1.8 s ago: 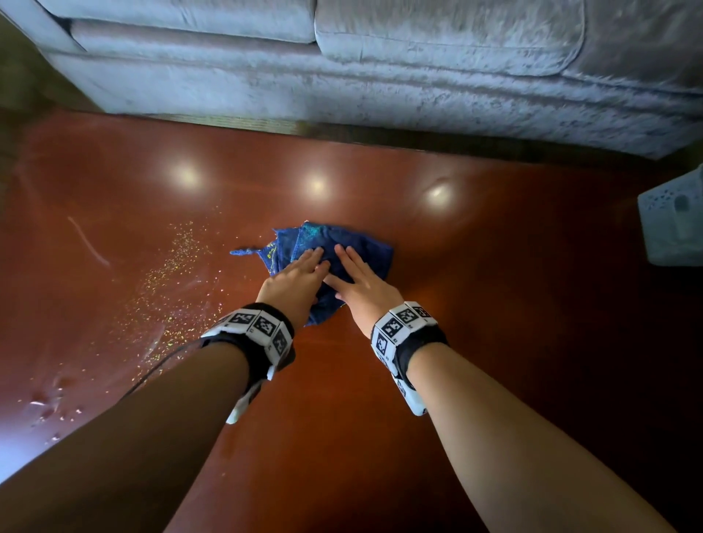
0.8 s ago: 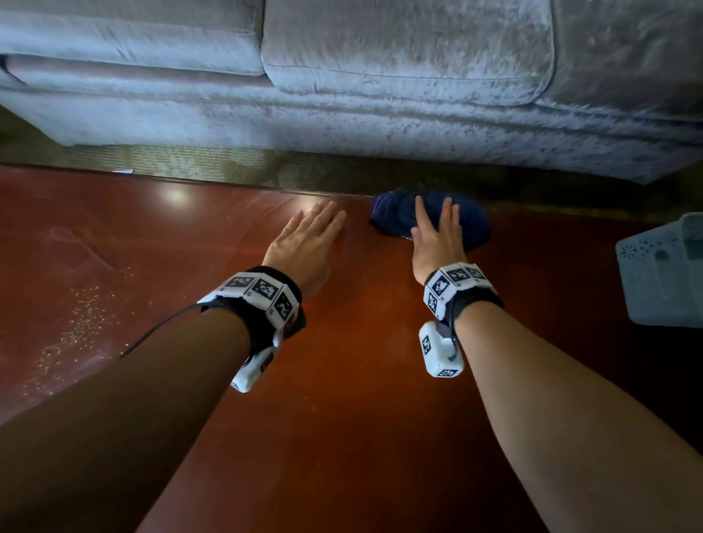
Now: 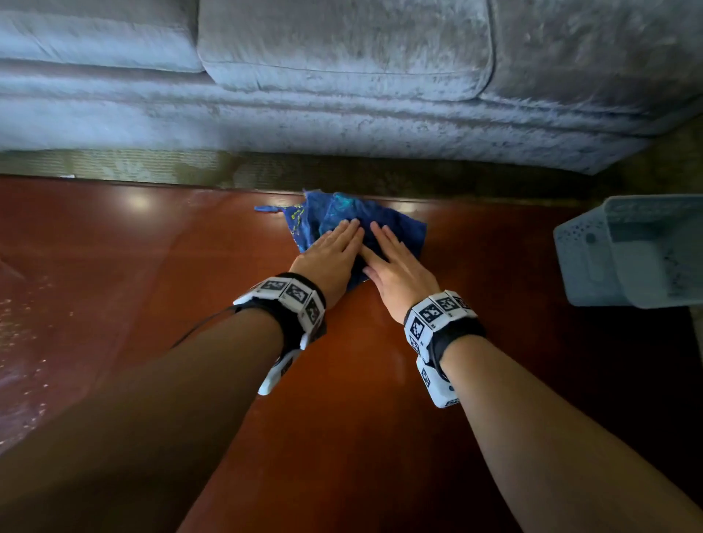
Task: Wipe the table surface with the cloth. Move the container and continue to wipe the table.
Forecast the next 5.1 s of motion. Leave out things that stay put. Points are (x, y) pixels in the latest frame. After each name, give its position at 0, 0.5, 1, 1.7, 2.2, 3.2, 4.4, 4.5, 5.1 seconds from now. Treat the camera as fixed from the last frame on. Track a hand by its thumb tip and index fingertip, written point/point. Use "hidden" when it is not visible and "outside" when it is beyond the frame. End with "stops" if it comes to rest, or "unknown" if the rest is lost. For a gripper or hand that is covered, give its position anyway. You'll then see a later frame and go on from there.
blue cloth: (354, 226) (456, 221) (404, 244) (217, 445) (208, 447) (353, 341) (408, 380) (423, 377) (552, 343)
left hand: (353, 264)/(361, 223) (447, 246)/(462, 212) (397, 280)/(410, 245) (201, 520)/(199, 469) (219, 512)/(212, 453) (342, 383)/(361, 336) (392, 378)/(396, 361) (396, 379)/(415, 354) (549, 333)/(540, 308)
right hand: (365, 266)/(357, 234) (455, 248)/(451, 224) (401, 288)/(394, 256) (223, 517)/(204, 470) (231, 507)/(210, 463) (360, 393)/(350, 351) (417, 386)/(423, 360) (431, 392)/(436, 364) (625, 323)/(619, 300)

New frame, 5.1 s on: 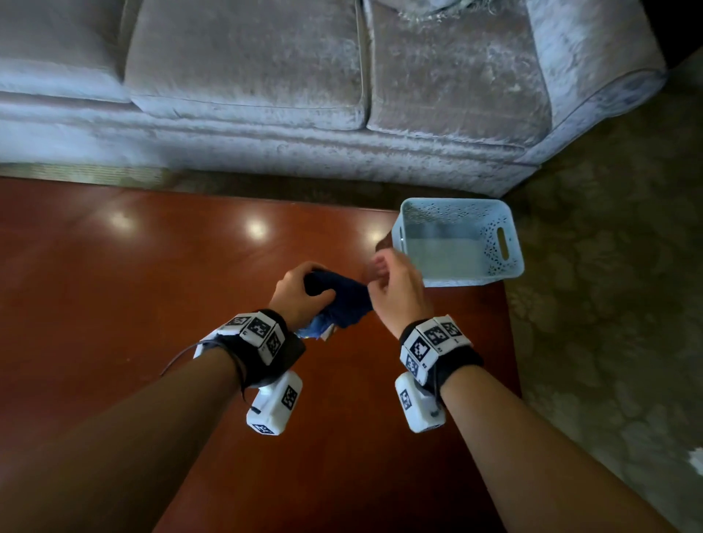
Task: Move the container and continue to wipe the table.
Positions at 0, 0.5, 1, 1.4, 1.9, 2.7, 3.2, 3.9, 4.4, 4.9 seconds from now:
blue cloth: (335, 300) (361, 270) (373, 281) (380, 295) (351, 232) (362, 231) (414, 296) (423, 229) (483, 324) (452, 225)
light blue plastic basket: (456, 242) (455, 243) (475, 232) (486, 228) (504, 210) (508, 212) (535, 211) (575, 213) (597, 218) (587, 231)
left hand: (331, 291)/(329, 274) (371, 285)/(350, 266) (380, 298)/(377, 272) (395, 318)/(404, 290) (370, 246)/(362, 222) (382, 247)/(372, 225) (424, 326)/(436, 305) (446, 241)/(443, 218) (486, 354)/(499, 340) (464, 236)/(461, 216)
right hand: (376, 281)/(369, 263) (404, 269)/(414, 269) (435, 268)/(438, 274) (452, 283)/(455, 285) (467, 252)/(470, 258) (471, 254)/(475, 258) (495, 245)/(501, 253) (535, 240)/(540, 247) (555, 242)/(560, 250) (545, 255)/(550, 264)

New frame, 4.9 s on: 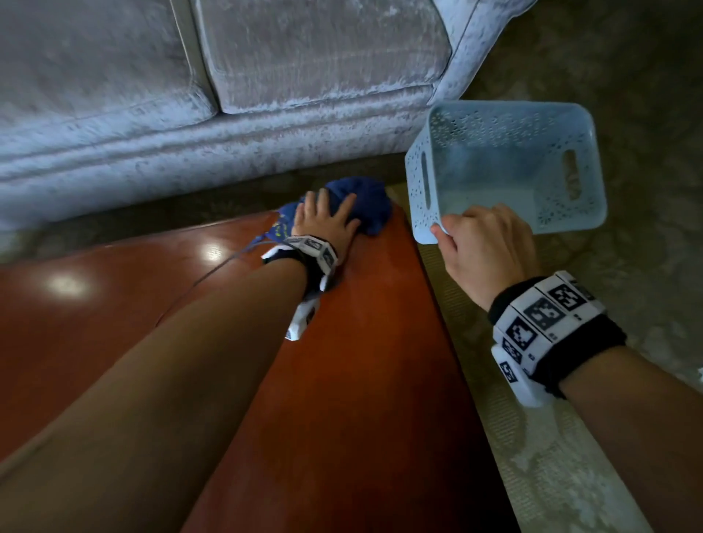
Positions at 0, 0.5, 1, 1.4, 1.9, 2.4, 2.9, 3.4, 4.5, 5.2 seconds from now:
blue cloth: (338, 210) (337, 256) (156, 251) (255, 238) (353, 218) (376, 297) (191, 277) (244, 440) (336, 326) (225, 253)
light blue plastic basket: (506, 169) (463, 164) (423, 170) (447, 164) (504, 174) (528, 166) (454, 174) (399, 197) (457, 205) (410, 239)
left hand: (356, 220)/(348, 194) (360, 282)/(363, 250) (185, 269)/(161, 243) (287, 253)/(273, 223) (380, 234)/(374, 205) (390, 331)/(400, 300) (216, 297)/(206, 263) (266, 477)/(274, 426) (354, 360)/(367, 320) (230, 265)/(222, 246)
right hand: (439, 227)/(452, 236) (393, 226)/(405, 233) (356, 251)/(365, 254) (374, 236)/(385, 241) (432, 234)/(444, 242) (450, 223)/(464, 237) (373, 266)/(385, 274) (315, 298)/(324, 304) (378, 297)/(392, 309) (355, 361)/(351, 354)

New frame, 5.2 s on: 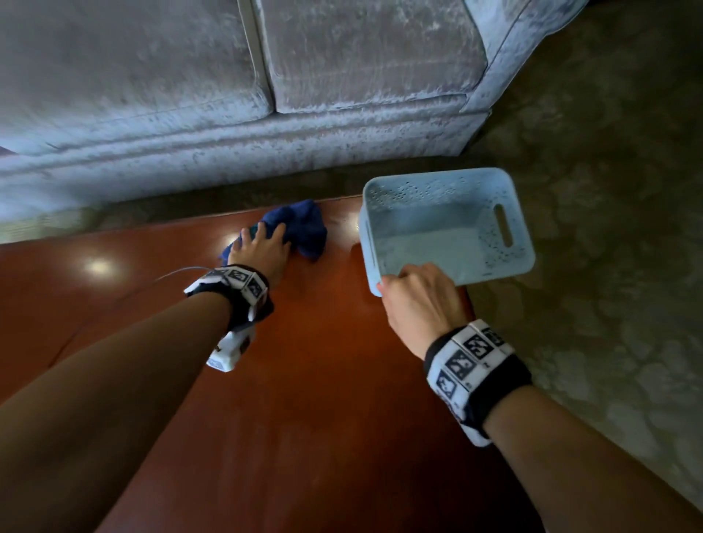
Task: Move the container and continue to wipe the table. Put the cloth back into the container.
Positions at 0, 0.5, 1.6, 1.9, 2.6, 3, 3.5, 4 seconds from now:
blue cloth: (283, 232) (238, 237) outside outside outside outside outside outside
light blue plastic basket: (445, 230) (391, 226) stops
left hand: (288, 242)/(281, 226) (222, 241)/(224, 232) outside outside outside outside outside outside
right hand: (400, 323)/(399, 315) (319, 282)/(329, 287) outside outside outside outside outside outside

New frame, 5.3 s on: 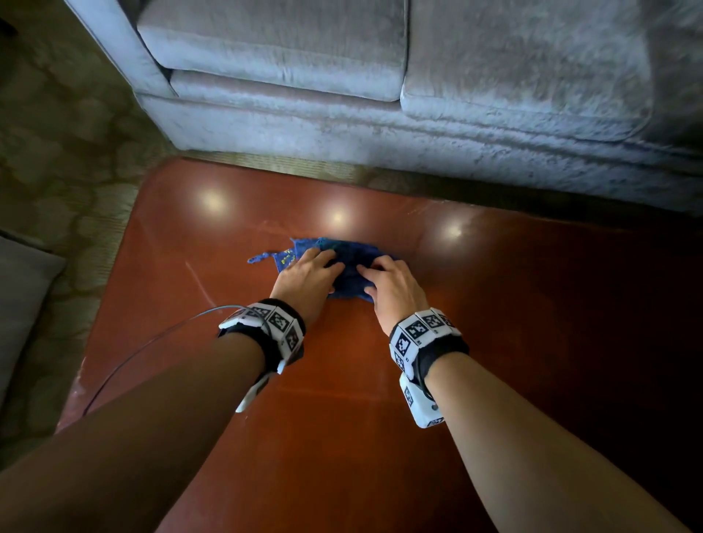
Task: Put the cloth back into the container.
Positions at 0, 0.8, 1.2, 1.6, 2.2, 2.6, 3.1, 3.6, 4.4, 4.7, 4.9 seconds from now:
blue cloth: (341, 265) (375, 200) (438, 155) (403, 229) (526, 236) (439, 225) (533, 231) (486, 225) (508, 249) (383, 289) (351, 337)
left hand: (331, 285)/(341, 263) (371, 217)/(378, 190) (381, 188)/(401, 171) (376, 225)/(382, 227) (436, 238)/(449, 225) (432, 224)/(438, 209) (442, 234)/(443, 214) (473, 236)/(481, 222) (388, 253)/(403, 244) (365, 278)/(381, 259) (354, 292)/(375, 278)
right hand: (370, 286)/(358, 265) (410, 206)/(404, 200) (443, 171)/(457, 166) (378, 257)/(391, 239) (516, 240)/(524, 213) (431, 223)/(428, 198) (538, 222)/(540, 203) (483, 239)/(471, 220) (495, 261)/(516, 223) (385, 314)/(364, 281) (362, 352)/(337, 324)

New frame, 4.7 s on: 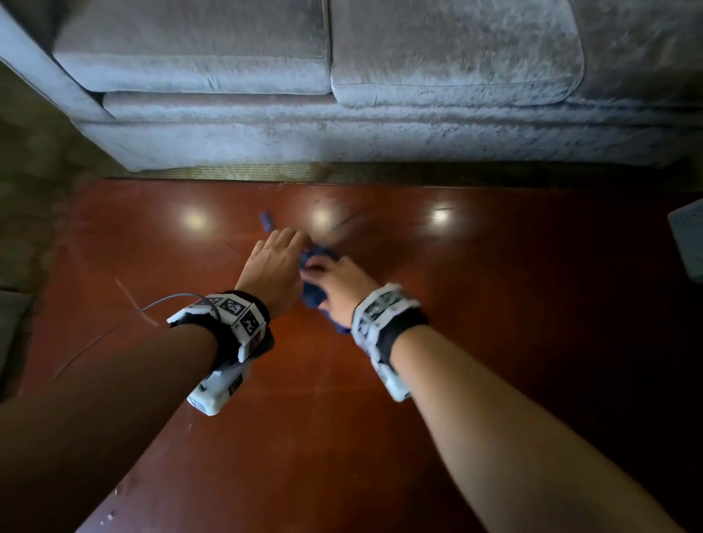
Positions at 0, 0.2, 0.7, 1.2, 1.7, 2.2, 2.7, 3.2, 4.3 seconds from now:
blue cloth: (317, 280) (288, 332) (474, 312) (327, 409) (480, 349) (273, 502) (332, 510) outside outside
left hand: (289, 271)/(305, 250) (279, 287)/(300, 270) (329, 312)/(355, 297) (347, 334)/(372, 323) (376, 354)/(400, 342) (258, 445)/(289, 417) outside outside outside
right hand: (322, 305)/(297, 275) (301, 346)/(271, 322) (466, 344)/(470, 305) (339, 419)/(316, 390) (474, 381)/(480, 339) outside/(264, 495) outside/(336, 501) outside outside

